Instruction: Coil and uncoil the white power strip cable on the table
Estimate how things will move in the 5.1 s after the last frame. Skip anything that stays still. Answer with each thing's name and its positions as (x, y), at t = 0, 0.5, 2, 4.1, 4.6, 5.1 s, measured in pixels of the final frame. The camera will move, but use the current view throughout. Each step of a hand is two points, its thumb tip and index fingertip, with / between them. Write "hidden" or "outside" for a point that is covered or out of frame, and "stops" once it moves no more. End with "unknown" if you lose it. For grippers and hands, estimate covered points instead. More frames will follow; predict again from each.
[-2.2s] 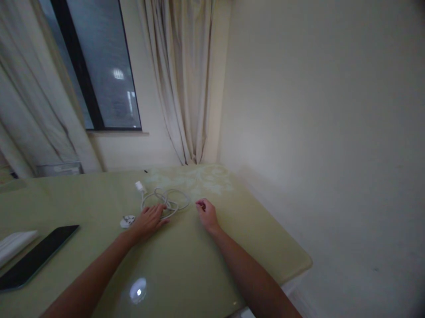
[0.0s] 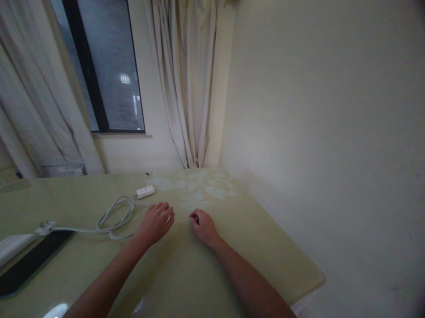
white power strip with cable and plug: (113, 216) (115, 213) (170, 188) (185, 182) (188, 181) (185, 183)
left hand: (170, 214)/(170, 216) (155, 208)/(146, 205) (190, 185)/(184, 165) (158, 189)/(157, 162) (171, 189)/(181, 167) (185, 178)/(186, 176)
right hand: (191, 219)/(189, 219) (192, 220)/(190, 221) (166, 192)/(162, 181) (189, 173)/(188, 176) (194, 172)/(192, 179) (188, 178)/(187, 182)

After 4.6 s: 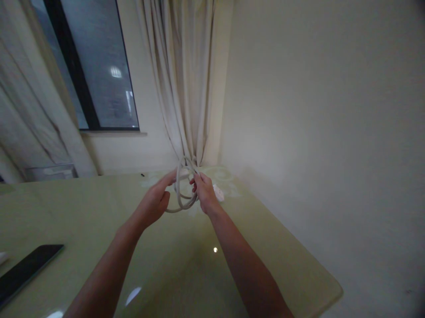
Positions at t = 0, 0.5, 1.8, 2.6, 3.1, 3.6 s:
white power strip with cable and plug: (187, 187) (184, 192) (184, 186) (184, 185) (168, 187) (185, 188)
left hand: (168, 194)/(178, 169) (184, 182)/(184, 179) (178, 179)/(178, 179) (168, 177)/(167, 174) (122, 175)/(126, 179) (122, 175)/(116, 181)
right hand: (194, 173)/(192, 182) (188, 181)/(186, 185) (193, 166)/(187, 174) (197, 164)/(189, 171) (190, 168)/(181, 175) (196, 167)/(190, 170)

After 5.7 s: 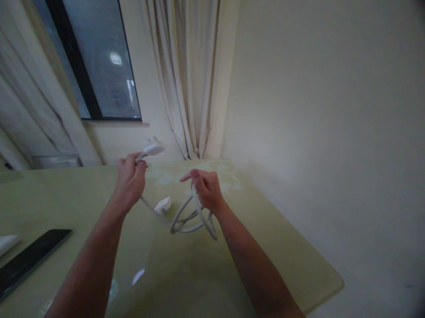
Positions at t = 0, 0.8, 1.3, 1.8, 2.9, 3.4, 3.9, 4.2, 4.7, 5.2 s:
white power strip with cable and plug: (187, 208) (197, 199) (203, 188) (185, 193) (173, 202) (183, 203) (192, 194) (194, 188) (204, 185) (218, 187)
left hand: (147, 164)/(149, 162) (178, 191)/(175, 197) (183, 180)/(187, 174) (176, 179)/(180, 177) (126, 154)/(89, 171) unknown
right hand: (192, 170)/(179, 182) (222, 152)/(203, 168) (225, 149)/(213, 164) (196, 158)/(191, 166) (186, 171)/(183, 179) (193, 172)/(191, 179) (202, 161)/(199, 169) (212, 157)/(211, 165) (233, 147)/(229, 165) (261, 144)/(245, 169)

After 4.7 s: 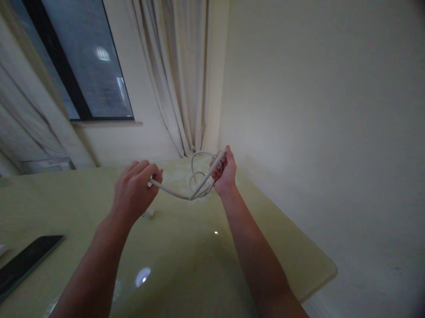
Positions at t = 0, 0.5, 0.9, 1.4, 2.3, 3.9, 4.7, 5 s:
white power strip with cable and plug: (198, 183) (212, 184) (207, 200) (221, 187) (213, 184) (213, 182) (191, 192) (185, 185)
left hand: (160, 171)/(154, 183) (185, 186)/(178, 195) (200, 186)/(192, 185) (190, 191)/(188, 190) (196, 180)/(197, 181) (153, 172)/(154, 172) (142, 168)/(148, 168) (191, 179)/(190, 175)
right hand: (226, 143)/(223, 162) (252, 139)/(238, 165) (243, 153)/(227, 180) (273, 139)/(254, 161) (244, 141)/(235, 159) (242, 140)/(237, 146) (200, 147)/(198, 157) (198, 149)/(200, 155)

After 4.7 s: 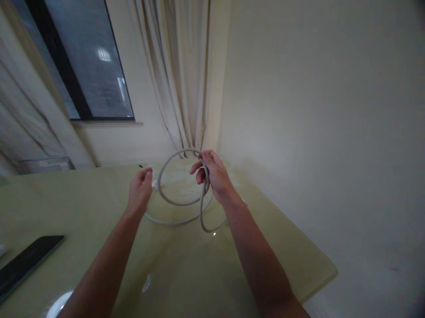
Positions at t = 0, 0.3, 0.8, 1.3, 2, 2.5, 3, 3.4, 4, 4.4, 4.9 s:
white power strip with cable and plug: (193, 193) (188, 186) (189, 194) (174, 197) (158, 198) (178, 214) (149, 206) (152, 220) (134, 225) (153, 223) (161, 238)
left hand: (144, 168)/(149, 168) (193, 180)/(192, 177) (176, 168)/(178, 173) (127, 154)/(135, 160) (92, 153)/(112, 163) (159, 164)/(162, 176) (99, 155)/(113, 168) (153, 164)/(155, 173) (137, 159)/(146, 169) (176, 172)/(174, 177) (139, 163)/(145, 166)
right hand: (203, 148)/(201, 158) (200, 150)/(202, 156) (197, 163)/(197, 157) (202, 156)/(199, 156) (193, 164)/(193, 164) (179, 168)/(180, 168) (196, 166)/(197, 168) (181, 172)/(183, 172) (190, 178)/(190, 178) (173, 179)/(176, 182) (224, 147)/(218, 154)

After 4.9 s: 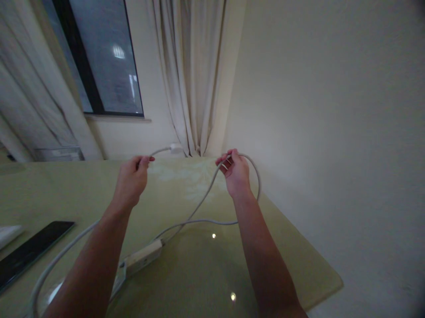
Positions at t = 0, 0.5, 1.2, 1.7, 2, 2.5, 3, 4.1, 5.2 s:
white power strip with cable and plug: (166, 232) (174, 230) (166, 231) (183, 205) (188, 199) (190, 204) (196, 203) (209, 202) (180, 209)
left hand: (149, 158)/(154, 161) (139, 151)/(146, 151) (130, 154)/(134, 147) (136, 152)/(139, 147) (178, 158)/(175, 162) (173, 160)/(174, 158) unknown
right hand: (232, 147)/(226, 154) (212, 170)/(213, 174) (151, 253)/(162, 229) (200, 159)/(197, 168) (212, 149)/(200, 157) (209, 160)/(212, 166) (223, 154)/(231, 149) (253, 150)/(246, 157) (112, 245)/(118, 224)

